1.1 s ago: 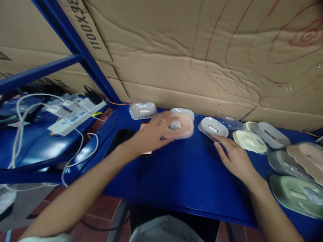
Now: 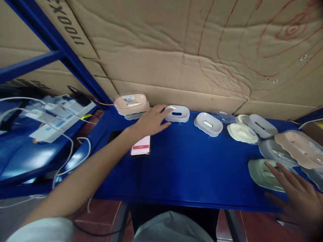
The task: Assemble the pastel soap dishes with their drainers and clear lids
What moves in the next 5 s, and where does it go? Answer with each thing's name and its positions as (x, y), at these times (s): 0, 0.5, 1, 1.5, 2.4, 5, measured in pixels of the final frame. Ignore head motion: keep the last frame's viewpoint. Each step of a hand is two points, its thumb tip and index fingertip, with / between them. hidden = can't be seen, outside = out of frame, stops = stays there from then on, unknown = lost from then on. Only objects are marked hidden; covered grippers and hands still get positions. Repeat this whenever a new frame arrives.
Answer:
green soap dish with clear lid: (267, 175) (235, 147) (169, 114) (174, 115) (176, 115) (174, 113)
gray slotted drainer: (177, 114) (188, 132) (194, 145) (195, 145) (190, 154) (190, 154)
left hand: (169, 122)/(172, 110) (188, 152)/(194, 137) (182, 160)/(187, 145) (188, 153)/(192, 143) (171, 120)/(176, 114) (183, 165)/(185, 163)

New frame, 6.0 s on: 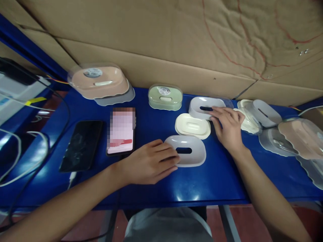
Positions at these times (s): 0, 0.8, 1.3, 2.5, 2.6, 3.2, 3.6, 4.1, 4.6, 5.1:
gray slotted drainer: (186, 151) (179, 131) (181, 135) (176, 139) (176, 139) (176, 139) (176, 134) (176, 135) (170, 109) (163, 90)
gray slotted drainer: (206, 108) (197, 101) stops
clear lid with sticker: (228, 104) (228, 104) (228, 104) (197, 118) (196, 121) (175, 131) (175, 129) (174, 129) (170, 102) (162, 82)
left hand: (176, 166)/(180, 162) (171, 146)/(174, 141) (171, 148)/(175, 145) (169, 154)/(173, 151) (170, 157)/(173, 153) (170, 149)/(177, 134) (171, 149)/(176, 130) (168, 145)/(174, 129) (160, 131)/(160, 111) (158, 130)/(161, 116)
right hand: (213, 119)/(208, 113) (192, 153)/(188, 136) (207, 130)/(205, 124) (202, 134)/(201, 117) (204, 132)/(202, 117) (192, 149)/(181, 140) (192, 145)/(182, 135) (188, 145)/(183, 128) (180, 123)/(179, 100) (172, 101)/(176, 74)

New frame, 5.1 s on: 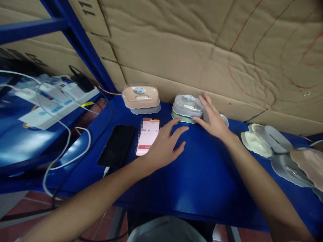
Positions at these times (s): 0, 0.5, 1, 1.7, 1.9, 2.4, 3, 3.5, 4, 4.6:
gray slotted drainer: (224, 120) (198, 141) (198, 149) (196, 135) (198, 142) (202, 148) (201, 144) (200, 147) (201, 148) (202, 144)
cream soap dish base: (256, 144) (256, 144) (252, 137) (202, 155) (205, 159) (205, 159) (205, 159) (197, 148) hidden hidden
clear lid with sticker: hidden hidden hidden (256, 142) (256, 142) (256, 142) (250, 139) (223, 141) (201, 144) (202, 141)
left hand: (183, 140)/(188, 129) (187, 156)/(196, 147) (188, 159)/(193, 153) (192, 148)/(192, 141) (195, 158)/(196, 149) (191, 161)/(198, 155) (188, 156)/(194, 153) (188, 157)/(191, 154) (191, 161)/(197, 134) (189, 157)/(197, 138)
right hand: (195, 117)/(200, 97) (213, 152)/(208, 140) (251, 141)/(247, 131) (210, 168)/(205, 161) (222, 152)/(221, 140) (212, 164)/(208, 146) (241, 143)/(254, 128) (222, 154)/(221, 136) (203, 164)/(204, 143) (207, 160)/(198, 150)

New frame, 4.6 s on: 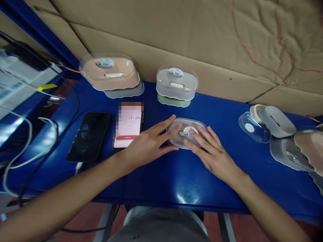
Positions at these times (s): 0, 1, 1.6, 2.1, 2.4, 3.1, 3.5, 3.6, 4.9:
gray slotted drainer: (187, 136) (197, 126) (205, 106) stops
clear lid with sticker: (188, 131) (200, 122) (208, 101) stops
clear lid with sticker: (254, 128) (254, 128) (233, 127) (201, 147) (191, 145) (176, 126) (176, 117) (174, 122) (174, 122)
gray slotted drainer: (278, 122) (278, 122) (278, 122) (252, 120) (238, 142) (238, 142) (238, 142) (227, 140) (193, 148)
cream soap dish base: (257, 112) (257, 112) (257, 112) (257, 112) (268, 114) (214, 143) (187, 154) (189, 149) (189, 149)
left hand: (176, 148)/(184, 127) (176, 144)/(185, 123) (175, 146)/(184, 137) (176, 158)/(191, 150) (176, 157)/(174, 150) (165, 122)/(164, 112) (169, 130)/(172, 114) (174, 139)/(179, 123) (177, 164)/(180, 155)
right hand: (197, 150)/(185, 141) (206, 142)/(201, 126) (224, 135)/(221, 126) (242, 126)/(246, 119) (253, 119)/(256, 108) (204, 164)/(196, 151) (204, 162)/(197, 152) (224, 152)/(221, 141) (208, 162)/(199, 152)

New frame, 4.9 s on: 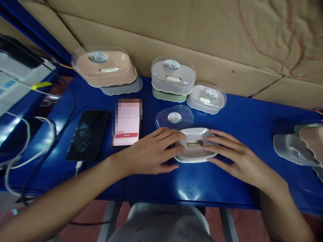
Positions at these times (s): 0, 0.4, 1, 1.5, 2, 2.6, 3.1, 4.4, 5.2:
clear lid with sticker: (174, 119) (174, 119) (175, 117) (193, 139) (193, 135) (193, 136) (194, 136) (219, 81) (219, 81)
gray slotted drainer: (195, 144) (193, 142) (189, 148) (193, 144) (192, 142) (192, 142) (193, 142) (216, 88) (216, 88)
pink soap dish with clear lid: (313, 141) (313, 141) (313, 141) (313, 141) (313, 141) (313, 141) (313, 141) (322, 142) (260, 99)
left hand: (178, 161)/(181, 152) (179, 158)/(180, 153) (167, 131)/(175, 120) (180, 156)/(186, 146) (182, 155)/(187, 142) (181, 155)/(187, 146) (182, 156)/(193, 148) (156, 114)/(161, 111) (162, 122)/(167, 120)
right hand: (210, 158)/(201, 148) (207, 160)/(199, 151) (204, 166)/(197, 158) (207, 153)/(213, 140) (208, 151)/(205, 133) (205, 155)/(208, 139) (206, 153)/(210, 138) (303, 155)/outside (262, 108)/(270, 89)

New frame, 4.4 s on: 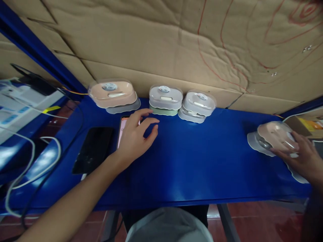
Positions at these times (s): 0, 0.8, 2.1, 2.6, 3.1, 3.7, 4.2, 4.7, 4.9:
pink soap dish with clear lid: (278, 136) (230, 110) (220, 116) stops
green soap dish with clear lid: hidden (287, 132) (273, 126) (245, 120) stops
gray slotted drainer: (259, 143) (259, 143) (259, 143) (259, 143) (259, 143) (205, 134) (198, 144) (184, 156) (184, 150)
clear lid with sticker: hidden (225, 139) (225, 139) (225, 139) (225, 139) (200, 134) (185, 132) (183, 129) (183, 129)
gray slotted drainer: (299, 175) (299, 175) (299, 175) (299, 175) (271, 154) (238, 151) (233, 155) (220, 153) (216, 140)
clear lid with sticker: (303, 164) (303, 164) (303, 164) (303, 164) (273, 151) (236, 149) (235, 138) stops
left hand: (155, 126)/(158, 123) (159, 131)/(163, 130) (165, 140)/(167, 139) (166, 143)/(168, 141) (168, 144)/(171, 143) (199, 147)/(211, 132) (190, 146)/(195, 138) (186, 169)/(189, 161) (186, 165)/(189, 156)
right hand: (269, 148)/(286, 128) (233, 116)/(236, 102) (261, 124)/(268, 116) (257, 123)/(258, 116) (265, 150)/(272, 141) (232, 161)/(229, 142) (234, 172)/(230, 159) (220, 166)/(215, 155) (214, 154)/(208, 144)

